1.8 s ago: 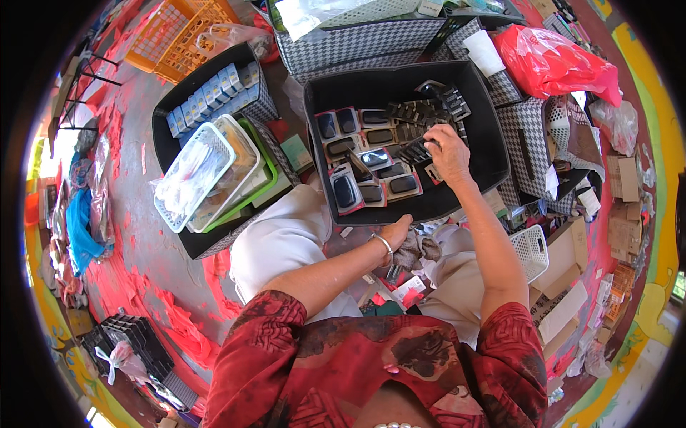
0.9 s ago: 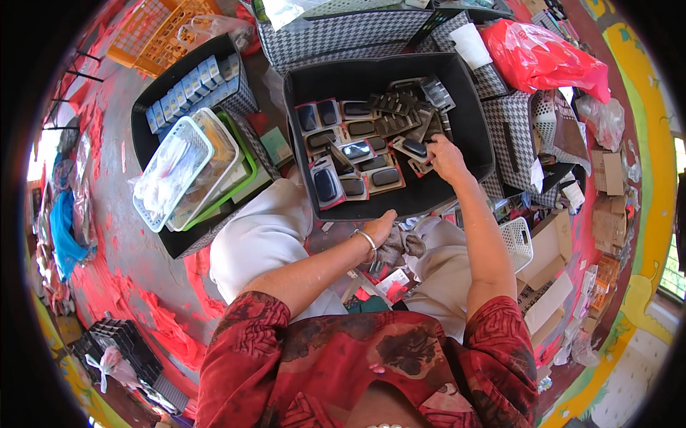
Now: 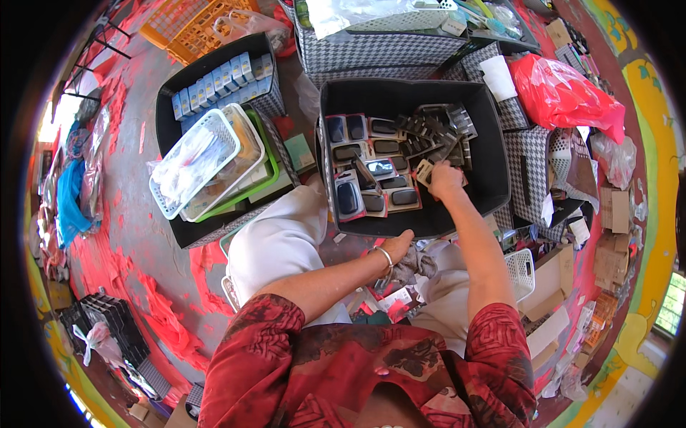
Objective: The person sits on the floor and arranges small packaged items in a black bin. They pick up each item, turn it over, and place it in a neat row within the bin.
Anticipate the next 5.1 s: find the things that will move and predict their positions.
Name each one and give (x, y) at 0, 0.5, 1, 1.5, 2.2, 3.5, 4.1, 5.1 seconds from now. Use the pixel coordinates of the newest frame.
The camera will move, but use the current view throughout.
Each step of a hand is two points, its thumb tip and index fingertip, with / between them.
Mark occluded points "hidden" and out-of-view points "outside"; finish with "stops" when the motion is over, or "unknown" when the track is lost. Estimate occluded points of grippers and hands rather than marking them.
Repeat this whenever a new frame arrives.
carded blister pack: (426, 172) (405, 150) (403, 135) (386, 127) (385, 130) (384, 124) stops
left hand: (414, 231)/(404, 245) (413, 231)/(402, 248) (412, 232)/(400, 251) (411, 230)/(411, 251) (413, 232)/(398, 253) stops
right hand: (435, 182)/(441, 170) (398, 137)/(400, 144) (402, 124)/(403, 131) (390, 123)/(386, 129) (425, 119)/(424, 117) (392, 120)/(401, 119) (431, 158)/(422, 140) (406, 138)/(404, 133)

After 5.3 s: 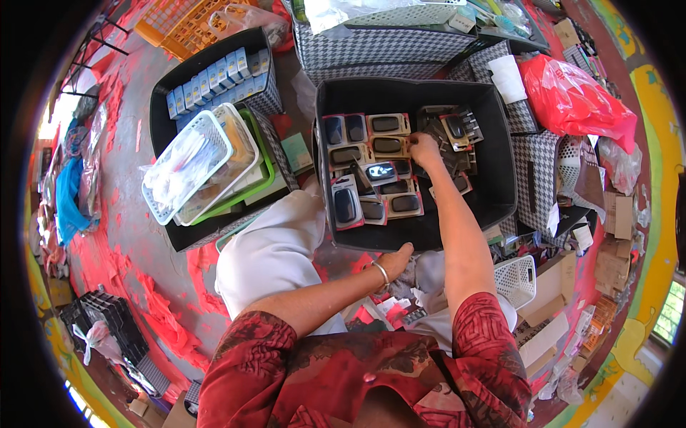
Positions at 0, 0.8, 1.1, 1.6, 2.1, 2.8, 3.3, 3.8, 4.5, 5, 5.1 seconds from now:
carded blister pack: (381, 171) (380, 169) (397, 164) (424, 161) (391, 163) stops
carded blister pack: (362, 178) (362, 178) (362, 178) (362, 178) (362, 178) (362, 178) (367, 173) (411, 150) (401, 184) stops
left hand: (414, 242)/(399, 261) (408, 241)/(395, 254) (409, 241)/(396, 253) (410, 238)/(399, 250) (411, 239)/(404, 254) (413, 240)/(400, 255) (412, 236)/(407, 250) (411, 236)/(410, 252) (410, 241)/(402, 254) stops
right hand: (413, 142)/(414, 137) (392, 171)/(395, 171) (416, 165)/(416, 166) (447, 156)/(444, 154) (391, 148)/(387, 143) (410, 160)/(421, 162) (371, 185)/(392, 172) (423, 152)/(414, 160) (416, 171)/(404, 168) (413, 174)/(412, 168) (415, 174)/(413, 167)

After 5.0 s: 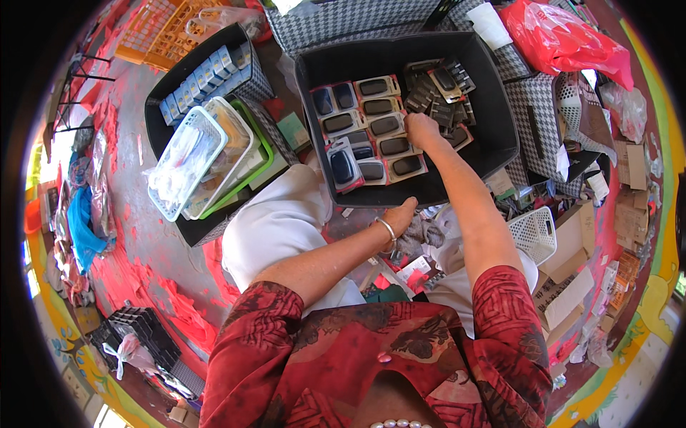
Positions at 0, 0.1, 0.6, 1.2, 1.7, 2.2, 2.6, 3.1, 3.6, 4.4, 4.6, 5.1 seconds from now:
carded blister pack: (394, 146) (395, 145) (385, 149) stops
carded blister pack: hidden hidden hidden (368, 166) (398, 107) (339, 95) (331, 90) stops
carded blister pack: (342, 167) (342, 167) (342, 167) (342, 167) (342, 167) (342, 167) (342, 167) (354, 150) (351, 152) (337, 111) stops
left hand: (415, 200)/(407, 215) (414, 199)/(407, 215) (416, 193)/(412, 211) (417, 196)/(417, 208) (418, 194)/(414, 211) (416, 193)/(416, 212) (420, 198)/(419, 216) (417, 196)/(409, 213) (417, 192)/(413, 211) (418, 199)/(421, 206) (416, 195)/(410, 211) (416, 195)/(413, 211)
right hand: (411, 133)/(409, 128) (413, 132)/(410, 126) (388, 139)/(389, 138) (366, 152)/(377, 151) (419, 101)/(418, 102) (363, 89)/(362, 89) (353, 94)/(357, 96) (377, 144)/(398, 138) (382, 149)/(384, 136) (359, 104)/(361, 96) (381, 106)/(389, 101) (394, 149)/(406, 139)

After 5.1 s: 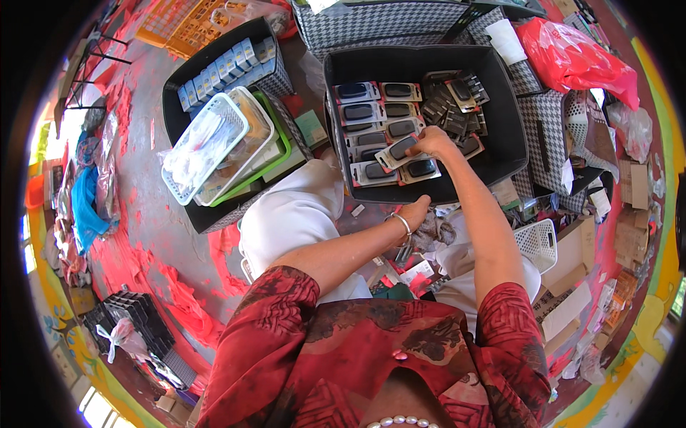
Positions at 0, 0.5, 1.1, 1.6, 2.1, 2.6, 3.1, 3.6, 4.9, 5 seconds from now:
carded blister pack: (401, 151) (428, 127) (364, 134) (363, 133) stops
carded blister pack: (376, 171) (376, 171) (376, 171) (376, 171) (376, 171) (373, 172) (373, 146) stops
right hand: (409, 153)/(420, 144) (442, 122)/(441, 115) (378, 121)/(378, 110) (377, 135)/(388, 127) (396, 161)/(395, 148) (386, 170)/(381, 161) (392, 148)/(389, 140) (392, 144)/(386, 136) (384, 161)/(392, 158) (385, 161)/(393, 159)

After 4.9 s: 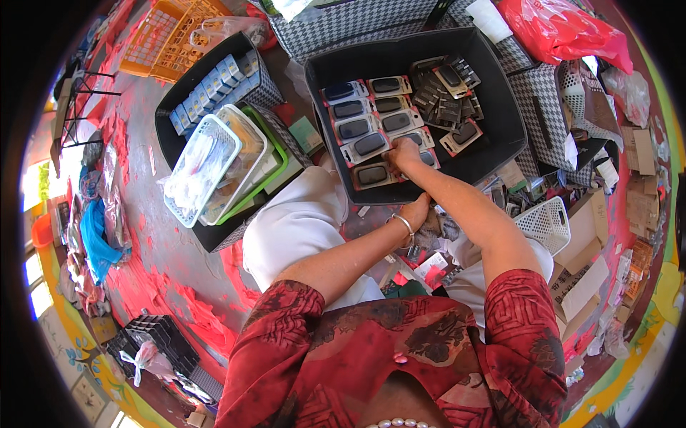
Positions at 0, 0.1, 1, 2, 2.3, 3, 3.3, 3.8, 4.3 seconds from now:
carded blister pack: (368, 144) (368, 144) (368, 144) (368, 144) (368, 144) (366, 145) (366, 143) (410, 125) (365, 154)
right hand: (383, 158)/(390, 154) (383, 158)/(391, 155) (381, 153)/(392, 160) (385, 165)/(397, 157) (381, 171)/(384, 163) (369, 141)/(390, 135) (376, 143)/(387, 140) (404, 116)/(393, 110) (388, 146)/(399, 137)

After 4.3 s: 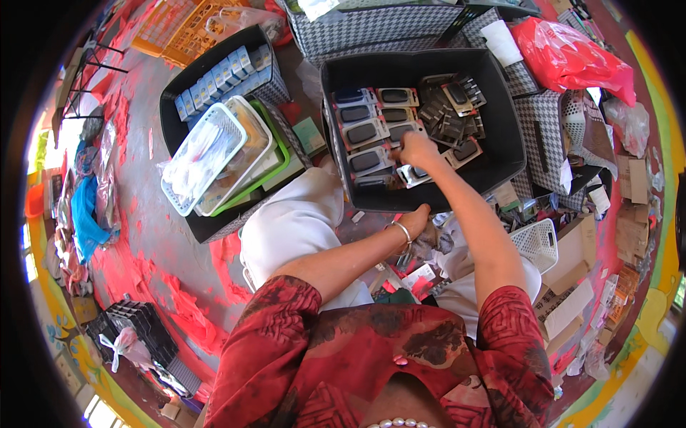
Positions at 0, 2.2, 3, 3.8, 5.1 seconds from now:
carded blister pack: (416, 173) (414, 156) (418, 173) (419, 170) (415, 175)
left hand: (429, 204)/(423, 219) (413, 206)/(412, 221) (423, 208)/(416, 221) (422, 207)/(413, 221) (425, 203)/(418, 217)
right hand: (390, 155)/(402, 148) (422, 151)/(424, 149) (437, 171)/(440, 178) (424, 160)/(425, 137) (439, 160)/(441, 153)

